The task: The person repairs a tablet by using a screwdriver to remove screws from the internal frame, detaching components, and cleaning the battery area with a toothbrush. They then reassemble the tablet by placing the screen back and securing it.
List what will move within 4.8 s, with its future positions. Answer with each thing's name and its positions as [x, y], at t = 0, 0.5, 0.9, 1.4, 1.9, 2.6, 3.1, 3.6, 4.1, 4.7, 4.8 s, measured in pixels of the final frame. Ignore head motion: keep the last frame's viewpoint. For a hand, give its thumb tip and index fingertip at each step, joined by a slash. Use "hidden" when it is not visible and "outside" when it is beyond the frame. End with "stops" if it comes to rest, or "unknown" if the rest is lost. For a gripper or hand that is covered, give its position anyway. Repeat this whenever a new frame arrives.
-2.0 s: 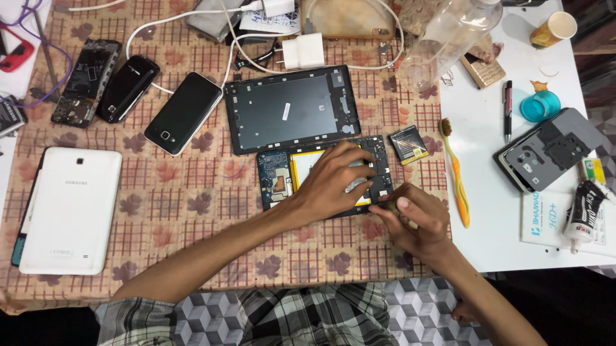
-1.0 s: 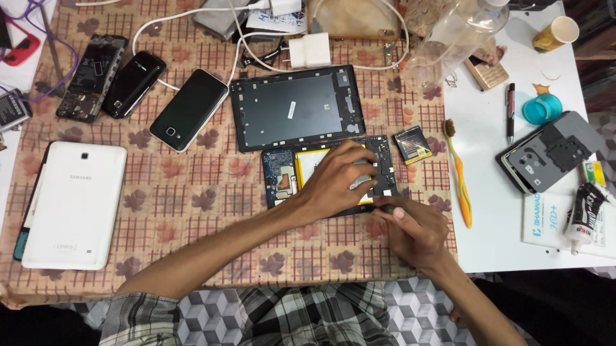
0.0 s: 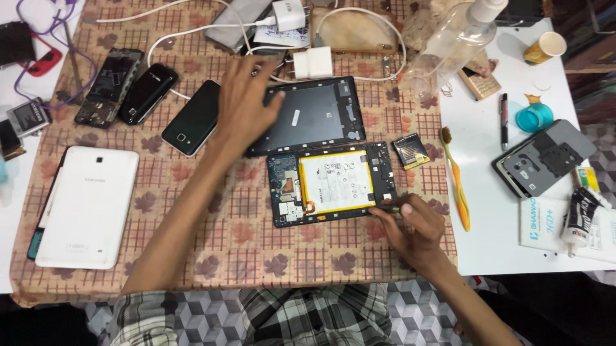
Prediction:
dark grey tablet back cover: [302, 116] [302, 115] [304, 111] [300, 113] [297, 112] [304, 115] [316, 111] stops
green and black screwdriver: [396, 209] [398, 207] [400, 209] [398, 211] [402, 207] [420, 120] [405, 121] [399, 125] [385, 126] [357, 122] [343, 122]
left hand: [280, 94]/[275, 64] [271, 96]/[265, 85] [268, 75]/[267, 79] [216, 43]/[269, 77] [212, 46]/[266, 70] [272, 98]/[266, 63] [279, 93]/[280, 89] [269, 80]/[277, 93] [270, 80]/[280, 91] stops
right hand: [374, 209]/[404, 205] [377, 208]/[408, 201] [378, 208]/[412, 204] [378, 210]/[414, 208] [386, 209]/[418, 206] [400, 128]/[439, 95] [388, 128]/[414, 104] [381, 132]/[409, 116] [367, 134]/[391, 118] [346, 129]/[351, 104] [337, 132]/[332, 107]

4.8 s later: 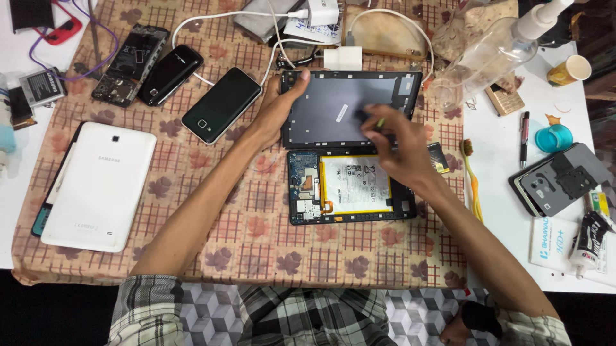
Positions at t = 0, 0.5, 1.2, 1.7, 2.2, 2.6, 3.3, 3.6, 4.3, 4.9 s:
green and black screwdriver: [377, 123] [393, 122] [416, 121] [453, 160] [462, 196] [448, 206] [442, 212] [442, 211] [445, 211] [434, 211]
left hand: [306, 73]/[315, 82] [276, 62]/[307, 79] [285, 60]/[308, 64] [321, 86]/[324, 76] [322, 88]/[322, 86] stops
right hand: [369, 133]/[370, 107] [317, 149]/[284, 133] [398, 125]/[421, 109] [432, 168]/[460, 142] [442, 201]/[486, 184] [433, 209]/[474, 196] [428, 216]/[463, 203] [428, 217]/[464, 205] [427, 216]/[469, 205] [412, 225]/[448, 208]

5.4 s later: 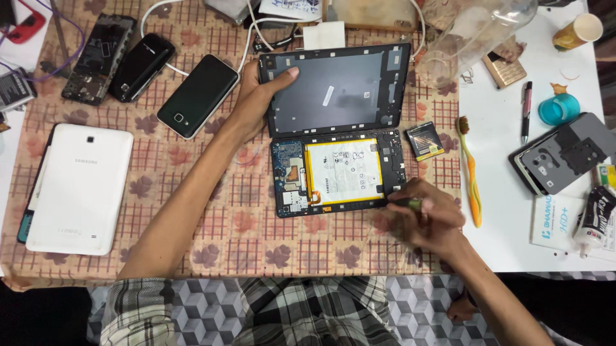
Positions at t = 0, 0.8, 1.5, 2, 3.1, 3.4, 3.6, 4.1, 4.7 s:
dark grey tablet back cover: [334, 89] [327, 100] stops
green and black screwdriver: [412, 204] [400, 124] [344, 122] stops
yellow and orange toothbrush: [472, 172] [472, 172] [472, 172] [487, 174] [405, 224] [405, 221] [413, 228] [414, 232] [413, 222]
left hand: [296, 72]/[295, 71] [293, 73]/[278, 43] [298, 76]/[295, 63] [347, 173]/[359, 139] [345, 215]/[367, 152] [344, 215]/[367, 154] [345, 216]/[368, 154] [344, 214]/[369, 153] [346, 210]/[367, 153]
right hand: [395, 205]/[422, 200] [413, 139]/[406, 118] [429, 138]/[439, 119] [487, 181]/[483, 158] [408, 235]/[407, 206] [415, 233]/[416, 208] [418, 236]/[419, 215] [421, 262]/[422, 222] [424, 243]/[415, 205]

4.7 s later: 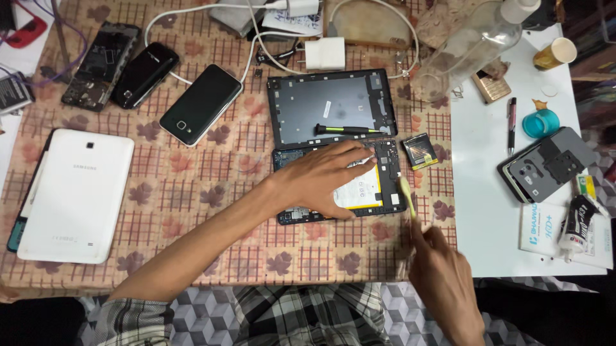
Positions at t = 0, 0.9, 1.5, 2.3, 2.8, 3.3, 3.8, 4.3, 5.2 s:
yellow and orange toothbrush: [417, 228] [391, 184] [394, 213] [411, 233] [446, 236] [429, 222] [375, 215] [342, 218] [371, 208]
left hand: [347, 216]/[368, 160] [348, 217]/[375, 146] [347, 220]/[366, 156] [347, 217]/[368, 157] [347, 217]/[368, 157] [343, 227]/[376, 154] [285, 225]/[344, 142] [283, 229]/[344, 137] [280, 227]/[346, 142]
right hand: [422, 248]/[414, 211] [385, 220]/[392, 174] [394, 233]/[388, 199] [417, 261]/[408, 222] [470, 254]/[439, 234] [458, 239]/[426, 218] [422, 225]/[377, 222] [382, 220]/[340, 220] [403, 220]/[375, 205]

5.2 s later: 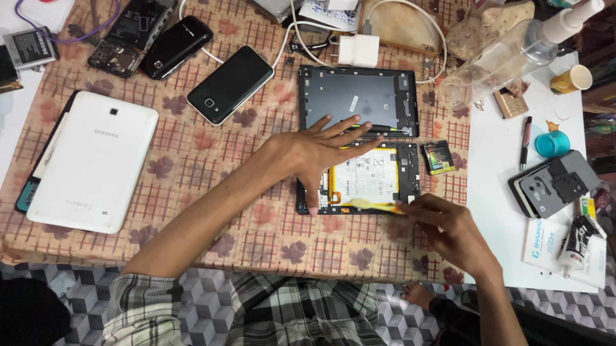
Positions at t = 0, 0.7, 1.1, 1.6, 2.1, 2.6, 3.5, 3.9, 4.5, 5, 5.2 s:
yellow and orange toothbrush: [398, 209] [377, 211] [342, 214] [343, 210] [354, 192] [351, 184] [364, 154] [389, 151] [438, 158] [451, 183] [458, 214]
left hand: [304, 218]/[378, 141] [294, 209]/[379, 141] [295, 205]/[378, 140] [292, 200]/[376, 138] [297, 183]/[370, 138] [293, 176]/[363, 140] [297, 172]/[356, 120] [297, 173]/[354, 120] [297, 174]/[352, 120] [295, 171]/[354, 119] [295, 176]/[353, 120]
right hand: [424, 224]/[399, 206] [401, 225]/[371, 210] [374, 225]/[340, 205] [382, 225]/[343, 203] [390, 209]/[353, 184] [415, 223]/[355, 180] [396, 172]/[361, 149] [413, 163]/[383, 145] [467, 176]/[436, 154] [472, 207]/[449, 182] [474, 230]/[458, 212]

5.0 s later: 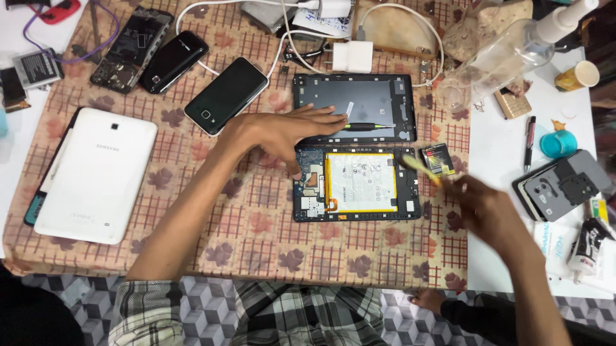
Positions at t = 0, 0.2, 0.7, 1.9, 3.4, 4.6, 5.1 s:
dark grey tablet back cover: [354, 110] [354, 110] [354, 110] [354, 110] [355, 174] [352, 185] [354, 186]
green and black screwdriver: [361, 127] [361, 127] [361, 127] [395, 164] [467, 157] stops
yellow and orange toothbrush: [441, 183] [450, 213] [487, 186] [494, 189] stops
left hand: [287, 176]/[344, 123] [286, 181]/[342, 123] [329, 157]/[344, 120] [378, 158]/[390, 149] [312, 207]/[349, 178] [306, 226]/[324, 185] [310, 223]/[318, 191]
right hand: [466, 206]/[441, 182] [469, 231]/[452, 212] [488, 198]/[494, 181] [412, 187]/[411, 173] [424, 185]/[404, 173] [425, 230]/[393, 200] [399, 233]/[393, 202]

